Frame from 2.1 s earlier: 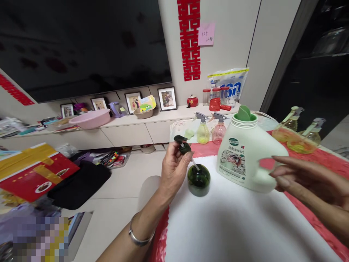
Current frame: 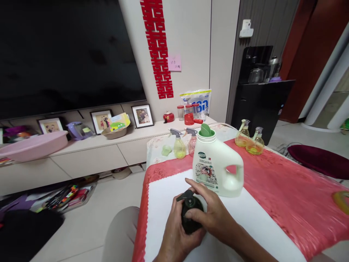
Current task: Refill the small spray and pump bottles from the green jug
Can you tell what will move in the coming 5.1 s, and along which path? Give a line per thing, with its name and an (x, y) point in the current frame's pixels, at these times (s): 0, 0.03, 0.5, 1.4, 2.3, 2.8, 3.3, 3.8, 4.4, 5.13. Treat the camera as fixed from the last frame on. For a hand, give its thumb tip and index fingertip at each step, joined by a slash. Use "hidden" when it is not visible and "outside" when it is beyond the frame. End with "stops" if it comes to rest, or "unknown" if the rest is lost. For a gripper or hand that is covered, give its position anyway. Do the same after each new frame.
left hand: (201, 223)/(192, 196) (201, 223)/(192, 196) (201, 225)/(192, 196) (200, 223)/(192, 197) (201, 224)/(193, 197) (202, 224)/(193, 197) (200, 227)/(193, 198) (202, 225)/(191, 195) (199, 223)/(189, 196) (199, 226)/(181, 192)
right hand: (190, 214)/(185, 180) (190, 215)/(186, 179) (193, 212)/(188, 176) (192, 212)/(187, 178) (192, 214)/(181, 195) (188, 211)/(184, 189) (189, 209)/(185, 185) (189, 210)/(186, 196) (189, 213)/(190, 205) (184, 249)/(186, 185)

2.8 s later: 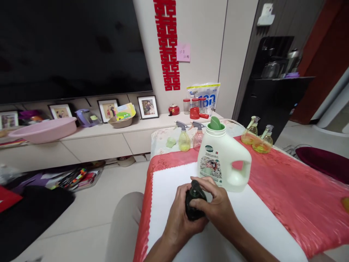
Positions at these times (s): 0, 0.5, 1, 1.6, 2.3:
left hand: (204, 214)/(196, 188) (201, 216)/(196, 189) (204, 215)/(194, 187) (201, 212)/(192, 187) (202, 215)/(185, 183)
right hand: (192, 200)/(188, 180) (193, 198)/(190, 176) (192, 200)/(190, 186) (192, 203)/(194, 196) (187, 234)/(190, 176)

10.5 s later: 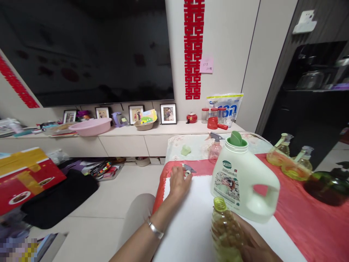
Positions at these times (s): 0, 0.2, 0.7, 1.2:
yellow ribbed spray bottle: (225, 233) (222, 229) (210, 215) (203, 204)
left hand: (192, 174)/(190, 171) (201, 188)/(204, 183) (222, 227)/(215, 199) (209, 213)/(202, 189)
right hand: (241, 250)/(213, 210) (238, 247)/(212, 203) (216, 228)/(212, 201) unknown

